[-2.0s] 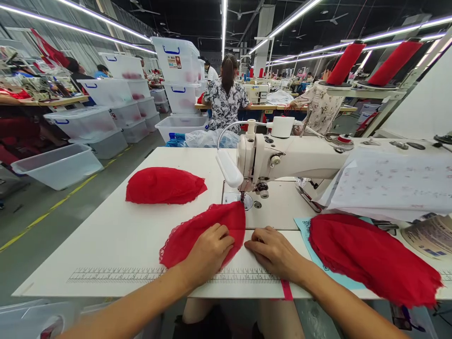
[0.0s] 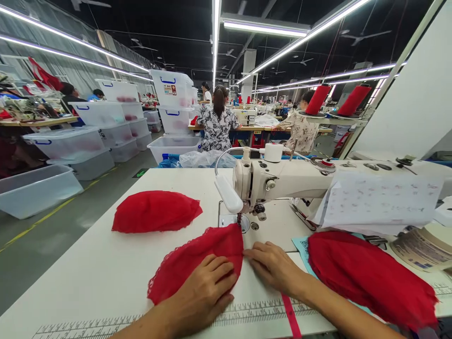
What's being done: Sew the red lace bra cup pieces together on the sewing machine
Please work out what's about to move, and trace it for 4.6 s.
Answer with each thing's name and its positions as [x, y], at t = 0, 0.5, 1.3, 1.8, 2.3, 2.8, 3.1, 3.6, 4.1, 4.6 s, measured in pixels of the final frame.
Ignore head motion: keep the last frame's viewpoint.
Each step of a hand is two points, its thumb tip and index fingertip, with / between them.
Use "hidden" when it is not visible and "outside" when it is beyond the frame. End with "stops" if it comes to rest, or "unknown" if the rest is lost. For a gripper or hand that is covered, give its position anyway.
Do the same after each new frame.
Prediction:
red lace bra cup piece: [198, 262] [193, 257] [204, 241] [209, 234] [213, 235] [213, 233] [214, 236] stops
left hand: [233, 293]/[241, 283] [225, 291]/[237, 280] [239, 261]/[240, 246] [251, 251]/[240, 229] [188, 274]/[204, 260] [206, 273]/[216, 277] [214, 278]/[225, 279] [213, 281]/[226, 281] [212, 280]/[226, 281] [209, 295]/[221, 285]
right hand: [252, 260]/[242, 259] [251, 248]/[241, 249] [249, 235]/[241, 236] [251, 232]/[245, 233] [251, 237]/[244, 240] [248, 239]/[243, 245] [247, 250]/[240, 254] [246, 249]/[236, 250] [243, 251]/[235, 253] [247, 249]/[241, 255]

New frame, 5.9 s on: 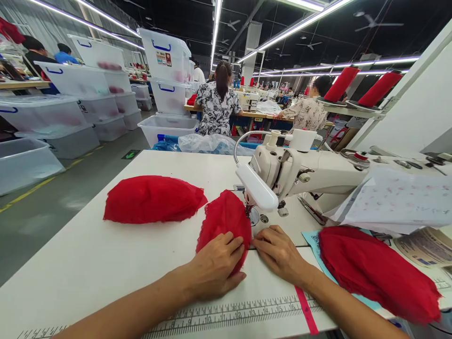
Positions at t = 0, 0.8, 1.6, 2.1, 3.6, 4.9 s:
red lace bra cup piece: [225, 230] [226, 230] [223, 231] [222, 230] [227, 216] [221, 207]
left hand: [245, 275]/[245, 251] [241, 274]/[248, 252] [221, 270]/[240, 266] [223, 272]/[240, 266] [249, 246]/[249, 232] [230, 233]/[235, 227]
right hand: [262, 244]/[250, 245] [262, 243]/[248, 243] [260, 247]/[245, 245] [257, 247]/[245, 245] [259, 229]/[249, 227] [261, 228]/[255, 230]

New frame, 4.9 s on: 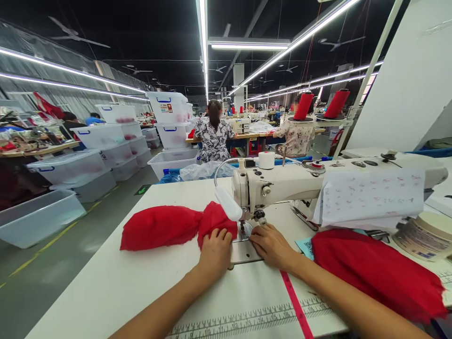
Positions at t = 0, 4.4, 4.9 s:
red lace bra cup piece: [217, 226] [159, 249] [234, 307]
left hand: [227, 249]/[231, 243] [126, 207]/[119, 213] [222, 237]/[222, 244]
right hand: [254, 240]/[250, 244] [290, 321]/[271, 311] [267, 287]/[256, 291]

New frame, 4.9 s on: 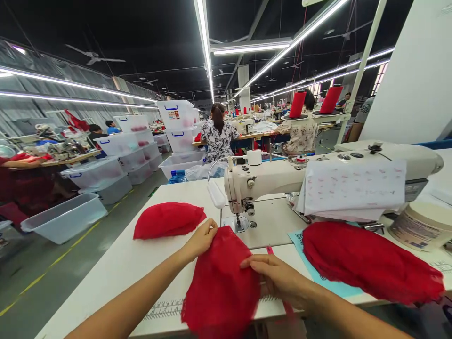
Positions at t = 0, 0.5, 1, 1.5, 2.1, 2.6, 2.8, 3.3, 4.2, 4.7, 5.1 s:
red lace bra cup piece: [222, 282] [224, 268] [213, 250] [211, 245] [211, 239] [212, 245] [213, 245] [213, 244] [211, 244] [209, 242] [210, 240]
left hand: [216, 227]/[216, 233] [238, 236]/[235, 225] [236, 244]/[235, 213] [233, 243]/[237, 216] [216, 254]/[222, 248] [219, 262]/[229, 256] [228, 266]/[235, 253] [231, 272]/[236, 256] [223, 272]/[235, 258] [218, 271]/[232, 258] [227, 266]/[235, 253]
right hand: [248, 266]/[241, 270] [255, 242]/[246, 243] [247, 243]/[242, 248] [245, 243]/[239, 246] [246, 240]/[239, 242] [249, 249]/[243, 253] [249, 248]/[242, 249] [249, 247]/[241, 249] [243, 250]/[236, 251] [244, 235]/[237, 235] [245, 232]/[237, 231]

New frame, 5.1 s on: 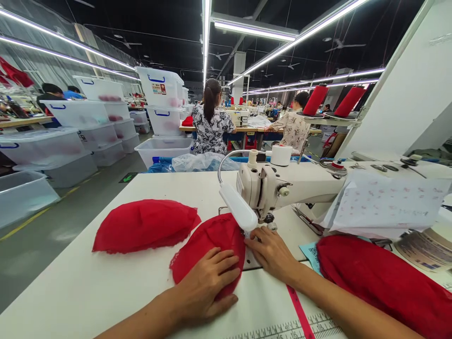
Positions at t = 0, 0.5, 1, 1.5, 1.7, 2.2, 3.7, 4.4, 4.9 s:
red lace bra cup piece: [209, 256] [212, 245] [215, 241] [220, 247] [218, 250] [216, 254] [217, 257] [217, 255] [217, 252]
left hand: [236, 297]/[245, 276] [247, 273]/[247, 254] [251, 257]/[246, 239] [208, 294]/[218, 276] [213, 302]/[222, 276] [222, 325]/[232, 292] [228, 302]/[234, 303] [231, 297]/[233, 307] [235, 298]/[245, 300]
right hand: [253, 246]/[243, 244] [253, 245]/[243, 244] [257, 242]/[249, 243] [253, 260]/[242, 261] [236, 286]/[224, 272] [263, 321]/[249, 304] [248, 311]/[238, 312] [251, 300]/[242, 305] [254, 254]/[241, 252]

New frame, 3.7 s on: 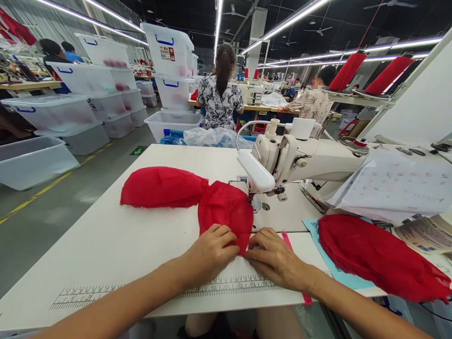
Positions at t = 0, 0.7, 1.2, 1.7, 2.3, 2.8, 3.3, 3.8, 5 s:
red lace bra cup piece: [226, 218] [226, 216] [226, 214] [225, 215] [227, 214] [227, 215] [227, 215] [225, 215] [226, 205]
left hand: [235, 251]/[239, 252] [237, 248]/[238, 255] [241, 248]/[250, 250] [247, 222]/[245, 231] [251, 220]/[249, 229] [250, 218]/[248, 230] [255, 220]/[254, 227] [248, 230]/[253, 230] [250, 219]/[252, 210]
right hand: [251, 258]/[242, 258] [254, 252]/[246, 255] [259, 219]/[247, 217] [267, 218]/[257, 220] [266, 221]/[256, 223] [263, 225]/[253, 226] [264, 226]/[250, 228] [263, 215]/[252, 214] [263, 211]/[255, 211]

